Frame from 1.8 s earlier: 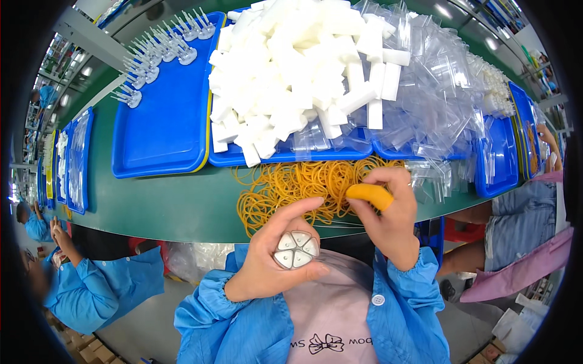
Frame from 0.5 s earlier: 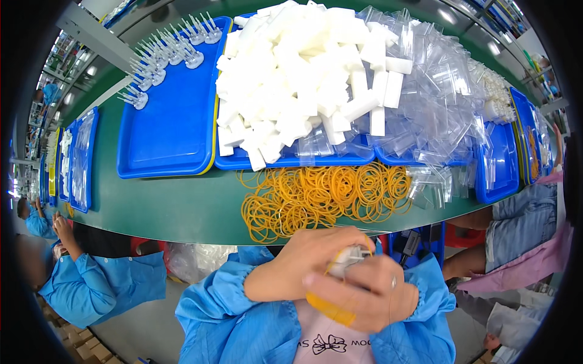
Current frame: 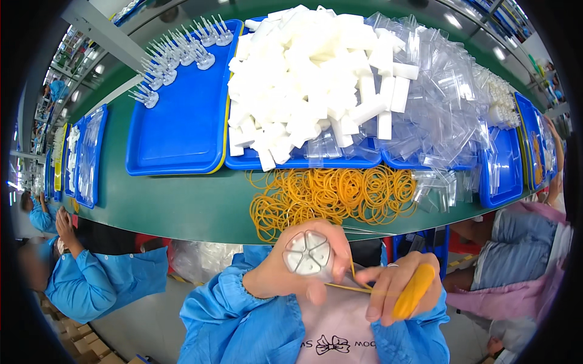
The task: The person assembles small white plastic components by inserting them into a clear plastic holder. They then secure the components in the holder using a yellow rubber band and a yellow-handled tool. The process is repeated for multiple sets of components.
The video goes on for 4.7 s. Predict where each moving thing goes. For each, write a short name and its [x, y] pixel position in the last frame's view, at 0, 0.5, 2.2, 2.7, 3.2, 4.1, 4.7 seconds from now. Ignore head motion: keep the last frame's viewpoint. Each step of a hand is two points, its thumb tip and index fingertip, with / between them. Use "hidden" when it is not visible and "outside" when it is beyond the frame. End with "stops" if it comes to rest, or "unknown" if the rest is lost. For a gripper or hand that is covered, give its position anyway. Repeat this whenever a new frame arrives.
clear holder filled with white inserts: [308, 254] [347, 260] [286, 205] [329, 260] [280, 197] [328, 244] [336, 244]
yellow rubber band: [351, 284] [357, 268] [287, 209] [322, 252] [275, 217] [317, 245] [332, 247]
thin metal tweezers: [366, 231] [366, 231] [366, 231] [360, 239] [363, 245] [426, 240] [418, 246]
yellow rubber band: hidden hidden hidden [366, 231] [349, 207] [316, 164] [316, 164]
left hand: [324, 302]/[342, 248] [342, 244]/[356, 197] [286, 214]/[302, 163] [355, 256]/[354, 218] [307, 192]/[283, 145] [345, 277]/[342, 220] [352, 265]/[346, 213]
right hand: [408, 315]/[391, 302] [350, 276]/[349, 237] [380, 246]/[384, 232] [371, 246]/[370, 227] [366, 259]/[367, 248] [393, 247]/[394, 234] [372, 248]/[374, 238]

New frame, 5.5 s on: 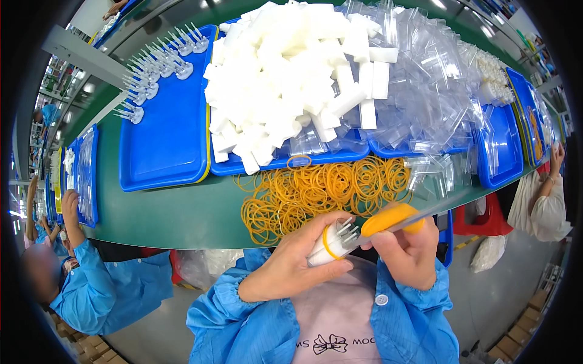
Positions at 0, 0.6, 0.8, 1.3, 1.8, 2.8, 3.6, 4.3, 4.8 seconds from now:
clear holder filled with white inserts: [331, 245] [331, 247] [329, 241] [337, 246] [335, 244] [298, 230] [254, 209] [323, 236] [341, 242]
yellow rubber band: [327, 245] [324, 249] [321, 246] [332, 257] [333, 255] [295, 241] [252, 203] [324, 224] [339, 236]
thin metal tweezers: [401, 225] [401, 217] [419, 239] [415, 206] [422, 234] [415, 229] [353, 222] hidden hidden
left hand: [347, 269]/[345, 217] [345, 271]/[349, 219] [344, 269]/[348, 218] [338, 264]/[349, 219] [328, 243]/[350, 224] [273, 217]/[311, 196] [215, 190]/[272, 173] [289, 215]/[340, 217] [325, 236]/[352, 211]
right hand: [372, 235]/[368, 226] [374, 233]/[368, 224] [372, 239]/[369, 231] [393, 220]/[383, 210] [376, 243]/[372, 232] [397, 231]/[398, 212] [382, 227]/[382, 220] [326, 265]/[337, 207] [331, 261]/[343, 220]

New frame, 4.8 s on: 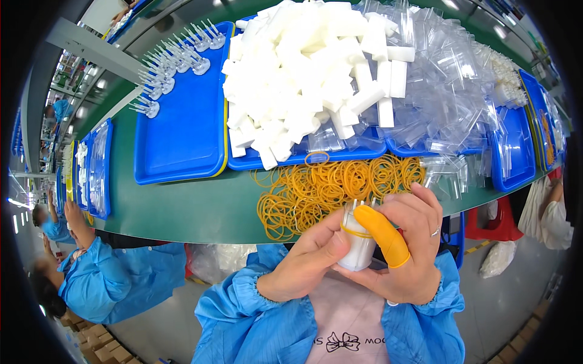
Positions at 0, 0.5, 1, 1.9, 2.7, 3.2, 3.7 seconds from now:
clear holder filled with white inserts: [357, 239] [354, 236] [353, 226] [365, 229] [370, 230] [366, 254] [536, 108]
yellow rubber band: [355, 233] [354, 232] [352, 228] [364, 229] [371, 222] [357, 270] [533, 105]
left hand: [342, 232]/[369, 209] [344, 232]/[362, 195] [351, 229]/[353, 184] [356, 229]/[372, 199] [353, 216]/[384, 203] [343, 262]/[381, 234] [322, 232]/[340, 205]
right hand: [346, 258]/[360, 217] [358, 256]/[366, 213] [360, 248]/[366, 208] [370, 249]/[378, 210] [367, 256]/[382, 207] [397, 287]/[415, 216] [532, 117]/[543, 103]

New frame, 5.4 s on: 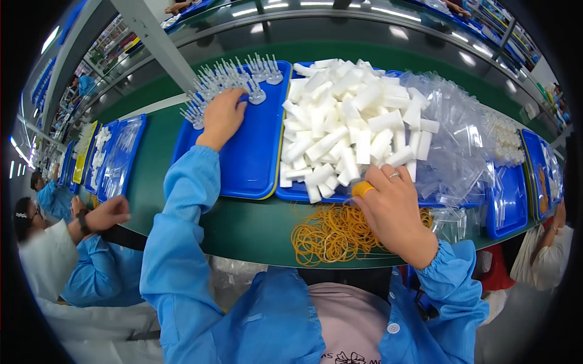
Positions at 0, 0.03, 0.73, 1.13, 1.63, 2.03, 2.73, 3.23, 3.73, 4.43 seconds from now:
pronged plastic holder base: [257, 93] [257, 93] [270, 88] [266, 78] [327, 233] [373, 273] [364, 269] [259, 210] [306, 231] [362, 252]
white foam wedge: hidden hidden hidden hidden [438, 222] [424, 234] [379, 279] [251, 198] [312, 229] [370, 257]
white foam wedge: hidden hidden hidden hidden [340, 211] [340, 211] [340, 211] [328, 217] [403, 206] [396, 213]
left hand: [242, 103]/[245, 94] [244, 102]/[246, 94] [270, 101]/[266, 82] [267, 85]/[265, 75] [329, 248]/[316, 223] [358, 289]/[365, 277] [347, 288]/[348, 276] [250, 234]/[230, 200] [290, 247]/[281, 237] [345, 269]/[354, 264]
right hand: [357, 199]/[358, 191] [359, 200]/[360, 192] [384, 190]/[371, 168] [378, 164]/[365, 145] [450, 213]/[448, 195] [438, 225]/[435, 210] [400, 267]/[401, 250] [353, 228]/[340, 220] [401, 216]/[399, 182] [410, 208]/[400, 187]

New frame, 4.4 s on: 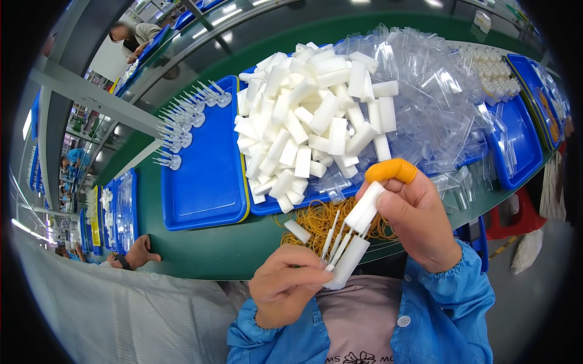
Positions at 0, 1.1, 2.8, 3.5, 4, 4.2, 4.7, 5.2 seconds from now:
pronged plastic holder base: [339, 258] [240, 236] [316, 256] [241, 230] [285, 257] [291, 257] [282, 267] [225, 238]
white foam wedge: [349, 262] [250, 236] hidden hidden hidden hidden hidden hidden
white foam wedge: [365, 208] [232, 231] hidden hidden hidden hidden hidden hidden
white foam wedge: [297, 231] [297, 231] [318, 254] [234, 226] [293, 257] [298, 259] hidden hidden
white foam wedge: hidden hidden hidden hidden [294, 203] [290, 222] [283, 263] [217, 232]
left hand: [325, 279]/[328, 274] [228, 257]/[221, 243] [306, 277]/[306, 272] [230, 252]/[224, 239] [276, 275]/[274, 274] [281, 279]/[281, 277] [276, 275]/[264, 265] [213, 258]/[207, 247]
right hand: [380, 199]/[364, 175] [324, 236]/[304, 224] [335, 221]/[325, 210] [295, 185]/[294, 182] [305, 190]/[301, 181] [297, 205]/[296, 195] [287, 254]/[280, 237] [294, 214]/[290, 208]

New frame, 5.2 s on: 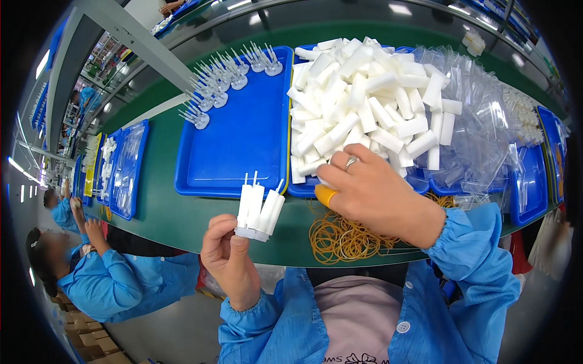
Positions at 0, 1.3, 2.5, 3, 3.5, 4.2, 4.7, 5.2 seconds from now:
pronged plastic holder base: [258, 214] [348, 241] [337, 239] [373, 257] [410, 275] [407, 279] [404, 271] [411, 279]
white foam wedge: [250, 206] [361, 243] hidden hidden hidden hidden hidden hidden
white foam wedge: hidden [370, 182] [329, 232] hidden hidden hidden hidden hidden
clear plastic sleeve: hidden hidden hidden [461, 250] [452, 266] [442, 277] [445, 269] [421, 285]
left hand: [239, 235]/[233, 220] [333, 275]/[350, 268] [343, 264]/[305, 207] [371, 283]/[352, 247] [397, 291]/[400, 262] [394, 297]/[406, 274] [380, 293]/[383, 252] [392, 303]/[392, 269]
right hand: [338, 202]/[335, 195] [377, 158]/[363, 153] [473, 244]/[483, 232] [463, 254]/[474, 237] [451, 280]/[476, 247] [434, 293]/[461, 261] [453, 277]/[464, 254] [427, 294]/[439, 278]

